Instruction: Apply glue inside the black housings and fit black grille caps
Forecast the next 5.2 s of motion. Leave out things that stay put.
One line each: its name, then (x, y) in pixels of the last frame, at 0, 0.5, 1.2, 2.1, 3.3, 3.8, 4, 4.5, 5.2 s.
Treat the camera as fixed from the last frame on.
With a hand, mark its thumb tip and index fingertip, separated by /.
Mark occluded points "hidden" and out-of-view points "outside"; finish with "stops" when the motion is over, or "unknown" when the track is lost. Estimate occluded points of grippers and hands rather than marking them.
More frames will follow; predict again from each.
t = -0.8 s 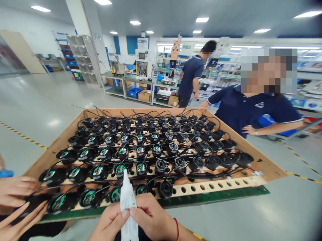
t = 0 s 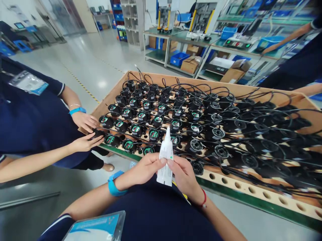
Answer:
white glue tube: (166, 159) (158, 145) (164, 142) (165, 150) (154, 143) (146, 142) (139, 144) (132, 153) (128, 151)
left hand: (167, 161)/(165, 171) (162, 147)/(160, 156) (164, 155)/(162, 162) (161, 168)/(162, 170) (151, 158)/(163, 156) (143, 156)/(151, 163) (140, 158)/(145, 167) (130, 163)/(137, 174) (120, 154)/(131, 169)
right hand: (167, 160)/(167, 173) (162, 169)/(158, 167) (166, 160)/(164, 167) (168, 173)/(163, 181) (160, 161)/(159, 162) (149, 157)/(147, 164) (145, 156)/(148, 168) (137, 165)/(137, 174) (132, 158)/(127, 150)

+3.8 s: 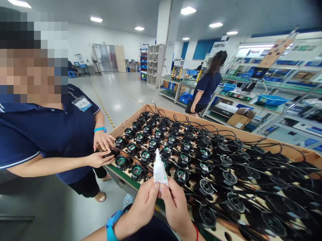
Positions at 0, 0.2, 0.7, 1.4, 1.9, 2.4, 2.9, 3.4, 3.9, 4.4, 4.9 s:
white glue tube: (160, 171) (153, 171) (144, 179) (140, 176) (123, 164) (124, 158) (124, 158) (126, 164) (122, 162) (121, 158) (131, 160)
left hand: (157, 184)/(162, 195) (155, 185)/(156, 198) (144, 188)/(147, 204) (135, 177)/(140, 197) (120, 166)/(117, 182) (116, 165)/(121, 173) (119, 162)/(122, 172) (121, 169)/(126, 180) (119, 167)/(115, 178) (119, 162)/(115, 174) (128, 162)/(131, 175)
right hand: (162, 186)/(159, 194) (158, 184)/(159, 199) (148, 194)/(147, 204) (142, 185)/(137, 176) (119, 177)/(117, 168) (121, 167)/(119, 168) (125, 165)/(126, 164) (123, 171)/(121, 177) (119, 168)/(119, 177) (119, 165)/(120, 169) (131, 166)/(129, 159)

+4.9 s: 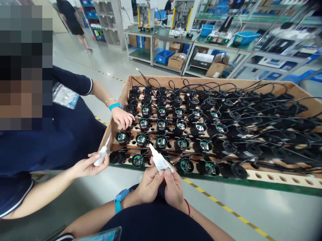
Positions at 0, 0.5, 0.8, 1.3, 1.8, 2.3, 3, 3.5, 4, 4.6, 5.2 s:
white glue tube: (160, 161) (156, 157) (155, 161) (170, 156) (174, 154) (156, 158) (144, 159) (143, 159) (142, 159) stops
left hand: (164, 170)/(169, 178) (159, 168)/(165, 175) (159, 170)/(166, 177) (135, 175)/(138, 175) (142, 157)/(142, 157) (138, 158)/(140, 156) (141, 168)/(135, 155) stops
right hand: (166, 169)/(156, 160) (162, 163)/(154, 152) (158, 166)/(152, 158) (174, 155)/(169, 151) (178, 155)/(173, 151) (158, 157)/(155, 156) (143, 159)/(145, 158) (142, 159)/(145, 158) (141, 157)/(143, 158) stops

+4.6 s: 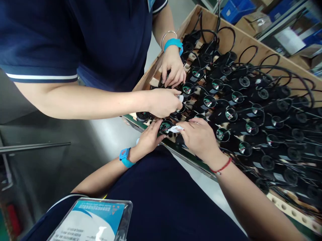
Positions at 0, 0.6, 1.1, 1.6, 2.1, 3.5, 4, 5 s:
white glue tube: (177, 129) (176, 127) (175, 129) (175, 127) (179, 128) (170, 128) (175, 125) (195, 130)
right hand: (179, 127)/(177, 128) (180, 125)/(178, 127) (179, 128)/(175, 128) (180, 127)/(176, 127) (185, 127)/(180, 126) (173, 127)/(170, 127) (178, 124)/(175, 122) (202, 128)/(195, 128)

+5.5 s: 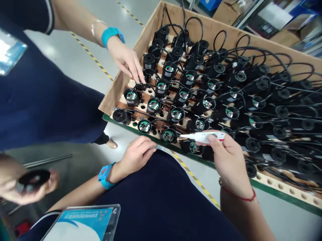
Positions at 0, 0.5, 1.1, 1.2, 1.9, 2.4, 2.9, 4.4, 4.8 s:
white glue tube: (205, 137) (224, 142) (205, 143) (199, 143) (182, 140) (180, 141) (180, 140) (187, 138) (193, 138)
left hand: (154, 149)/(156, 146) (186, 138)/(181, 138) (185, 134)/(184, 136) stops
right hand: (208, 135)/(203, 132) (230, 141)/(223, 138) (209, 141)/(202, 139) (202, 143)/(197, 140) (186, 141)/(181, 140) (185, 141)/(181, 141) (185, 140)/(181, 139) (192, 139)/(188, 136) (197, 137)/(193, 134)

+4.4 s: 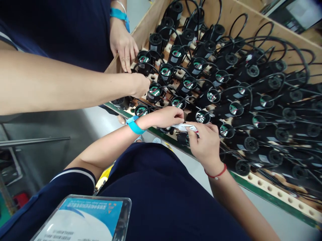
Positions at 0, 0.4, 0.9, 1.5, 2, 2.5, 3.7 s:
white glue tube: (185, 127) (191, 129) (186, 129) (172, 127) (170, 129) (170, 128) (191, 120)
left hand: (182, 121)/(181, 125) (182, 122)/(181, 126) (181, 116)/(183, 116) (156, 137)/(156, 126) (161, 139)/(159, 124) (160, 140)/(158, 125) (156, 137)/(157, 127)
right hand: (189, 128)/(185, 126) (194, 127)/(191, 125) (190, 130)/(187, 126) (176, 128)/(173, 126) (173, 128)/(170, 127) (174, 127)/(171, 125) (195, 116)/(191, 117)

